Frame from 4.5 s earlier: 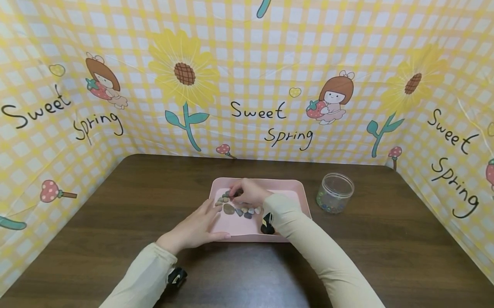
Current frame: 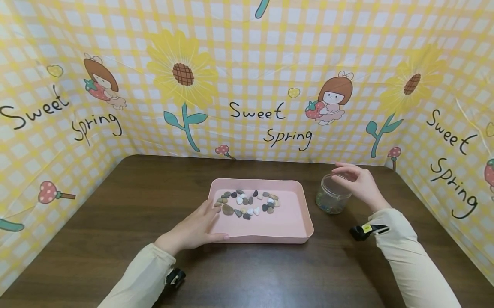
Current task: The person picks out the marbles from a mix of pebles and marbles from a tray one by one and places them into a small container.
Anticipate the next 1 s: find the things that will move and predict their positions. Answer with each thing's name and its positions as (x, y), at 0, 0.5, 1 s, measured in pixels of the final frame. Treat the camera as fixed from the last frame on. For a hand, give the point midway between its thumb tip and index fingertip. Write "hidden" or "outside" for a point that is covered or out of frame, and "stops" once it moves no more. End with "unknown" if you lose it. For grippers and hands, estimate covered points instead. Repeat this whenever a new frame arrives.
right hand: (322, 174) (331, 179) (334, 181)

